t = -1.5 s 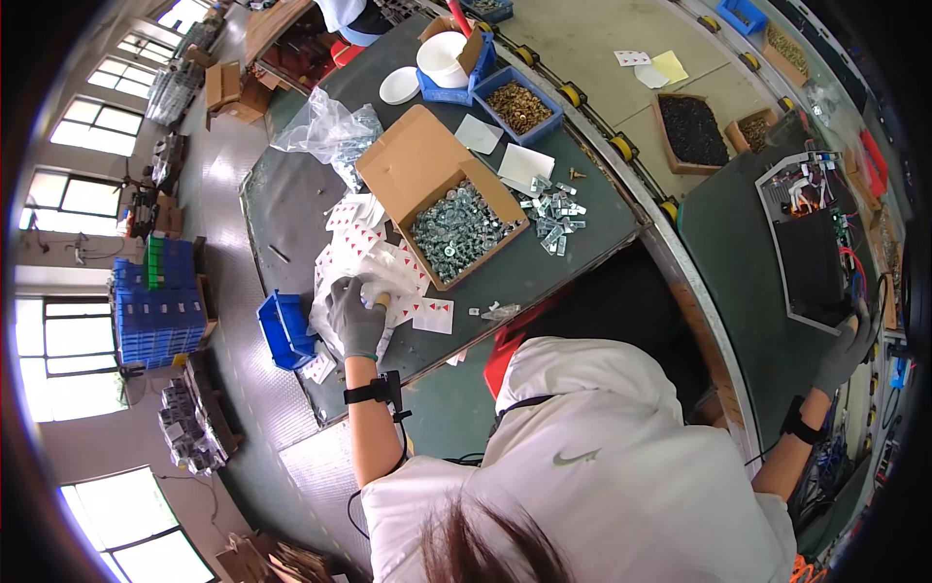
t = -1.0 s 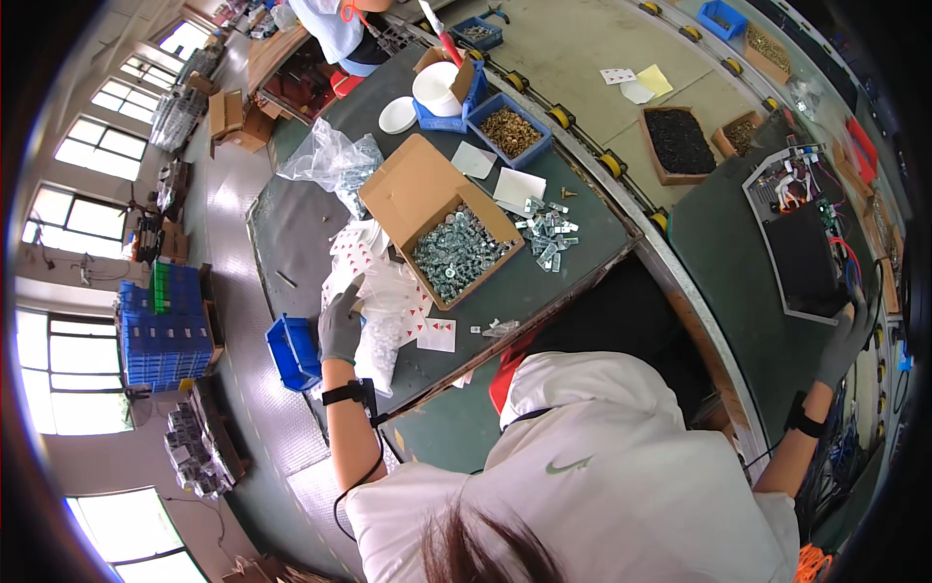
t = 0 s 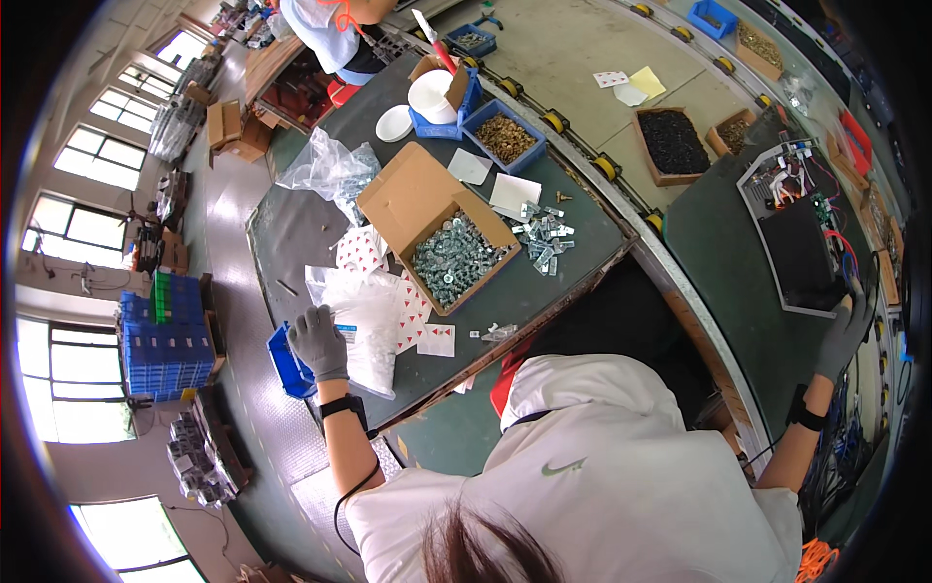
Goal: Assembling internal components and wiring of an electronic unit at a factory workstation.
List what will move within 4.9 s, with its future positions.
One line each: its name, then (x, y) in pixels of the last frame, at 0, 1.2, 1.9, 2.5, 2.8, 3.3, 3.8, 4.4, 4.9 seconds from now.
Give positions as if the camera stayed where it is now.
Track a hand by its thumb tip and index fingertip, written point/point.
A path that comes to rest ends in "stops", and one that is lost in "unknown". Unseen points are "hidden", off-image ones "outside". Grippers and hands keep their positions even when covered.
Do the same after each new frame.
clear plastic bag of white zip ties: (363, 324) (365, 301) (365, 301) (365, 301) (365, 301) (365, 301) (365, 301) (365, 301) hidden
bunch of white zip ties: (332, 326) (262, 287) (823, 237) (834, 300) (805, 264) (776, 260) (766, 235) (815, 337) (868, 385)
single white zip tie: hidden hidden hidden (837, 337) (828, 356) (795, 267) (801, 318) (850, 329) (893, 383)
left hand: (328, 322)/(325, 309) (271, 279)/(271, 272) (809, 267)/(803, 277) (822, 326)/(816, 333) (784, 292)/(793, 299) (748, 284)/(750, 274) (753, 272)/(757, 276) (791, 316)/(808, 312) (861, 362)/(858, 369)
right hand: (850, 304)/(860, 285) (848, 299)/(858, 282) (830, 342)/(843, 324) (827, 343)/(826, 335) (830, 352)/(831, 339) (777, 280)/(774, 271) (792, 313)/(789, 300) (837, 301)/(838, 284) (895, 370)/(883, 368)

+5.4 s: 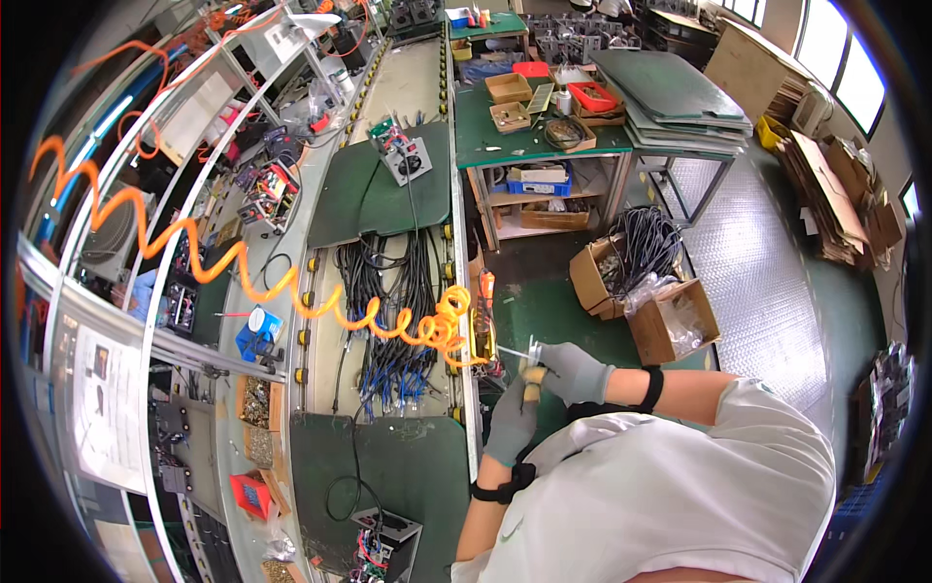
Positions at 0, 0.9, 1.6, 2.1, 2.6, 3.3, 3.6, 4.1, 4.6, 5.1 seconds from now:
bunch of white zip ties: (532, 364) (432, 250) (397, 290) (372, 249) (353, 177) (431, 274) (622, 330) (749, 463) outside outside
single white zip tie: (517, 353) (465, 200) hidden hidden (376, 197) hidden hidden hidden hidden (355, 497)
left hand: (533, 391)/(530, 377) (443, 253)/(453, 261) (410, 286)/(422, 280) (379, 250)/(385, 244) (373, 173)/(370, 181) (464, 257)/(445, 272) (618, 319)/(604, 316) (740, 452)/(730, 459) (636, 571)/(624, 567) outside
right hand: (528, 377)/(529, 371) (475, 201)/(477, 203) (462, 221)/(451, 222) (446, 218)/(448, 223) (410, 187)/(412, 192) (395, 49)/(403, 69) (453, 43)/(467, 67) (779, 289)/(763, 323) outside/(545, 577) (366, 500)/(371, 490)

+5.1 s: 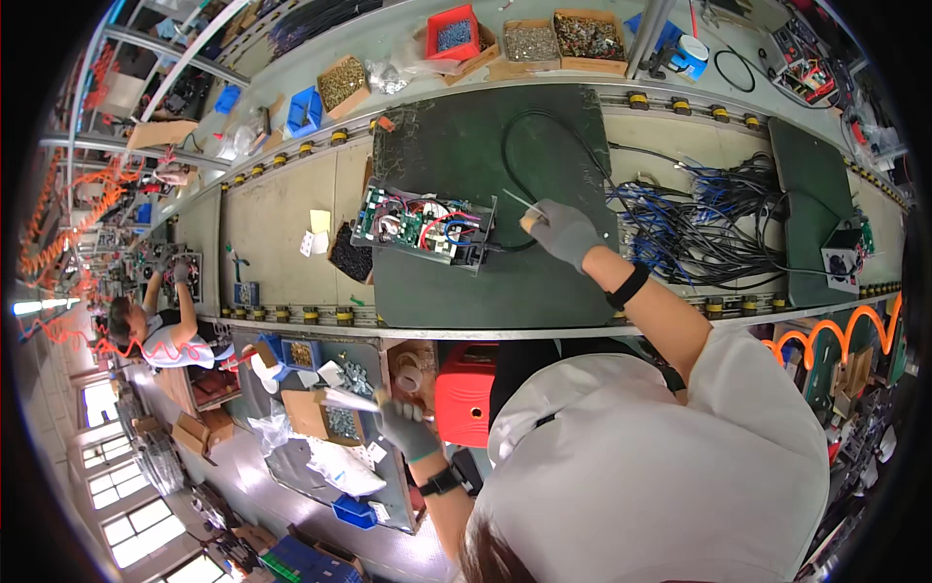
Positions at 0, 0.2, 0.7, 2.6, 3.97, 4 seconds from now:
bunch of white zip ties: (354, 401) (346, 289) (373, 220) (394, 161) (521, 234) (521, 235)
open electronic unit with black power cord: (425, 227) (425, 227) (440, 224) (467, 200) (460, 192) (460, 191)
left hand: (381, 393)/(386, 393) (378, 293)/(371, 289) (386, 235)/(388, 224) (402, 183)/(406, 188) (485, 230)/(493, 203) (485, 230)/(493, 204)
right hand: (523, 223)/(533, 222) (508, 203)/(515, 214) (508, 223)/(511, 238) (529, 206)/(538, 204) (507, 214)/(503, 212) (504, 214)/(500, 212)

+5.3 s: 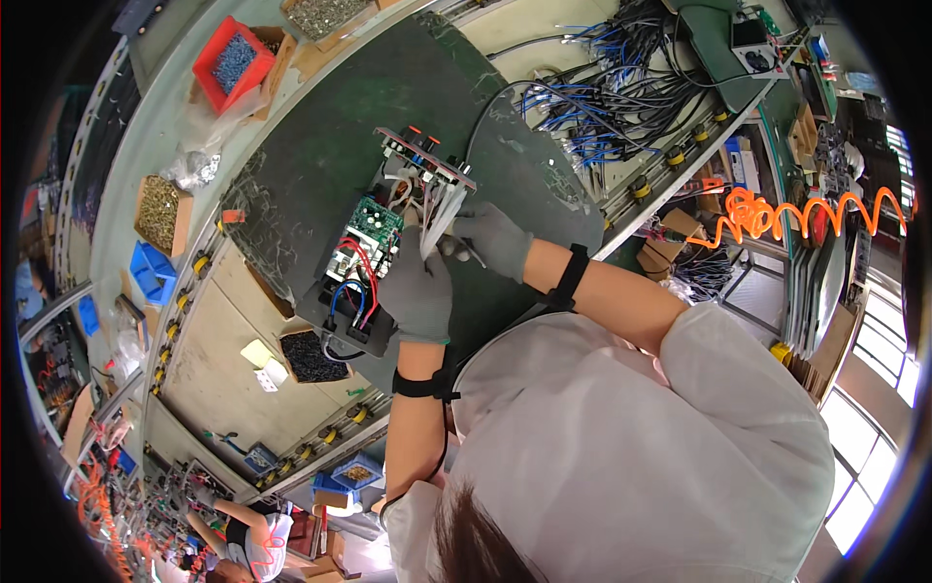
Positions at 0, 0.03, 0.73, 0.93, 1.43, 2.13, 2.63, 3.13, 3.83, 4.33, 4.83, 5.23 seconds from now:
bunch of white zip ties: (438, 223) (440, 223) (379, 204) (380, 215) (436, 214) (417, 192) (423, 197) (433, 227) (434, 220) (432, 207) (384, 328) (434, 306)
single white zip tie: (472, 252) (471, 252) (425, 232) (423, 231) (428, 229) (436, 226) (434, 227) hidden hidden (445, 239) (462, 267) (462, 267)
left hand: (433, 246)/(412, 220) (430, 245)/(410, 221) (405, 220)/(389, 214) (401, 227)/(388, 219) (415, 229)/(427, 203) (434, 235)/(432, 223) (434, 233)/(427, 220) (423, 243)/(426, 222) (425, 240)/(419, 223) (426, 231)/(413, 213) (426, 342)/(429, 317) (459, 341)/(461, 316)
right hand: (442, 223)/(430, 231) (441, 222)/(429, 228) (437, 227)/(430, 227) (451, 236)/(445, 223) (447, 237)/(449, 228) (455, 232)/(441, 217) (450, 233)/(437, 221) (453, 239)/(447, 231) (449, 252)/(447, 239) (448, 241)/(445, 237) (501, 265)/(488, 252) (463, 316)/(448, 307)

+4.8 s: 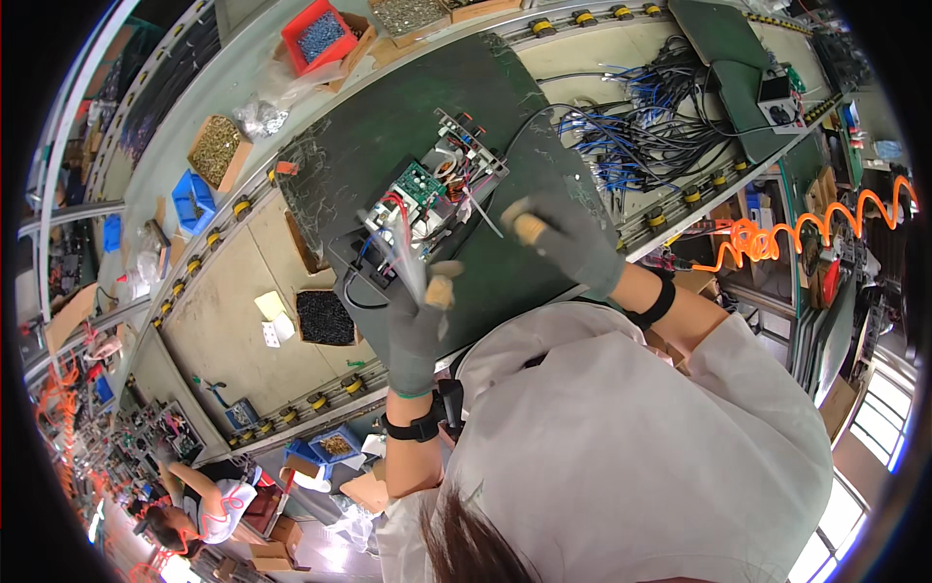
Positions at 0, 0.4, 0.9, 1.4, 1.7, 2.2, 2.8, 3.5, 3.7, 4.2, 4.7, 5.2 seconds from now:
bunch of white zip ties: (409, 267) (457, 259) (380, 284) (387, 255) (390, 246) (402, 239) (398, 246) (401, 238) (405, 238) (397, 237) (397, 235) (413, 245)
single white zip tie: hidden (487, 243) (452, 203) hidden hidden hidden (408, 152) hidden hidden hidden hidden hidden
left hand: (444, 285)/(450, 269) (472, 293)/(478, 276) (421, 293)/(427, 278) (410, 240)/(424, 252) (420, 234)/(425, 239) (433, 231)/(435, 235) (428, 233)/(431, 238) (432, 243)/(431, 239) (434, 245)/(426, 242) (434, 236)/(431, 243) (435, 235)/(437, 242) (434, 250)/(431, 257)
right hand: (521, 227)/(512, 218) (481, 267)/(469, 261) (458, 202)/(442, 204) (423, 195)/(421, 191) (427, 213)/(422, 209) (415, 205)/(411, 198) (428, 218)/(426, 207) (422, 218)/(431, 217) (422, 222)/(429, 224) (417, 227)/(423, 227) (417, 226)/(427, 223) (418, 201)/(422, 187)

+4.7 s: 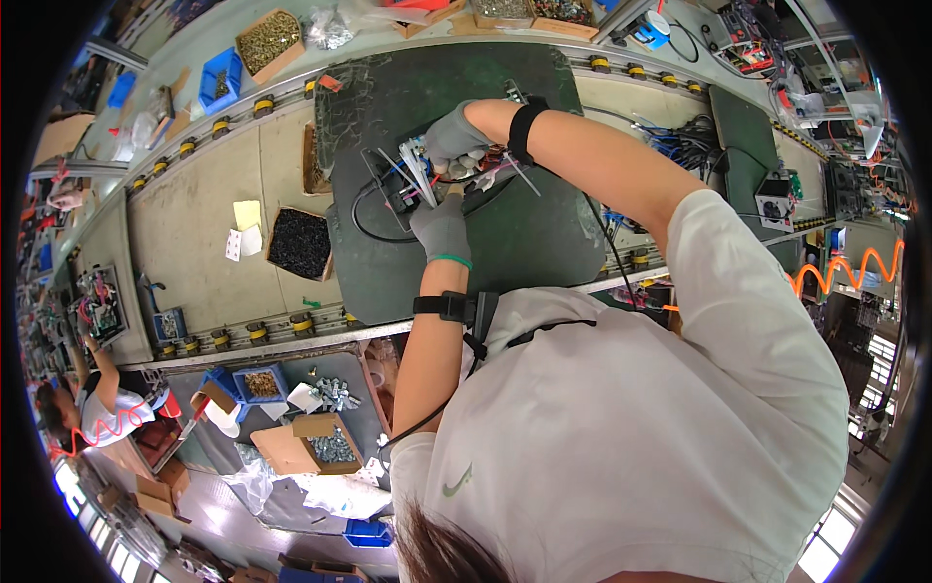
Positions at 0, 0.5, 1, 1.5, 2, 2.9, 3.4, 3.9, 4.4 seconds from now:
bunch of white zip ties: (418, 178) (429, 193) (491, 217) (503, 212) (457, 181) (432, 178) (445, 180) (469, 188) (441, 183)
single white zip tie: hidden hidden (476, 193) (493, 186) (479, 181) (456, 173) (471, 183) (479, 175) (467, 171)
left hand: (455, 190)/(451, 199) (448, 204)/(440, 211) (460, 219)/(454, 216) (464, 215)/(460, 195) (452, 195)/(435, 184) (456, 183)/(452, 187) (461, 184)/(444, 181) (455, 194)/(444, 179) (444, 193)/(433, 182)
right hand: (444, 174)/(454, 175) (456, 150)/(462, 142) (464, 157)/(458, 153) (484, 178)/(461, 177) (463, 181)/(456, 170) (462, 162)/(446, 164) (471, 174)/(455, 173) (472, 178)/(467, 176) (471, 171)/(472, 177)

